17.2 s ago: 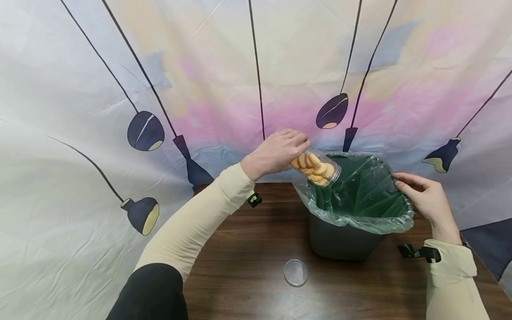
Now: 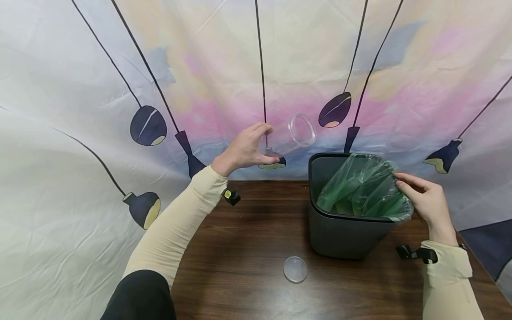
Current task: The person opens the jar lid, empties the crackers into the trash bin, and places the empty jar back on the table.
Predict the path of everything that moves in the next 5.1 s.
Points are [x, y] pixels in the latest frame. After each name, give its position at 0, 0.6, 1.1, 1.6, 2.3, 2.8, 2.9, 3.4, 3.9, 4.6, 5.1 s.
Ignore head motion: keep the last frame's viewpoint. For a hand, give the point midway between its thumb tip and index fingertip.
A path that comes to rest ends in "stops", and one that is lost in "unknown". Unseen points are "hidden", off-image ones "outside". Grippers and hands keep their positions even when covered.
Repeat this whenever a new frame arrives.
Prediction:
clear plastic jar: [288, 138] [285, 138] [284, 139] [282, 138] [279, 139] [276, 143] [275, 144] [273, 147] [271, 147] [266, 152] [264, 157]
left hand: [270, 147] [267, 148] [266, 150] [265, 150] [264, 153] [263, 156] [262, 156] [261, 158] [260, 161] stops

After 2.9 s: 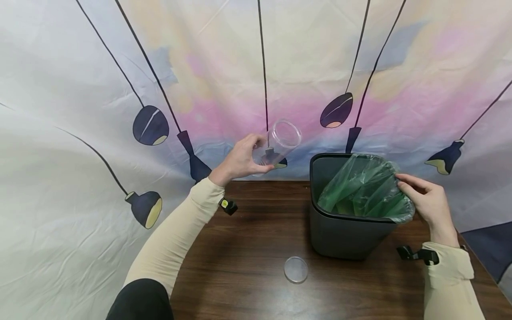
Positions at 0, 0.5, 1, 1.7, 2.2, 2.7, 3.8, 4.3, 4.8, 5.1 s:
clear plastic jar: [277, 144] [274, 147] [272, 147] [268, 152] [265, 157] [263, 161] [262, 165] [261, 170] stops
left hand: [263, 156] [262, 158] [261, 161] [260, 161] [260, 163] [258, 165] [256, 173] [256, 175] [255, 177] [254, 180]

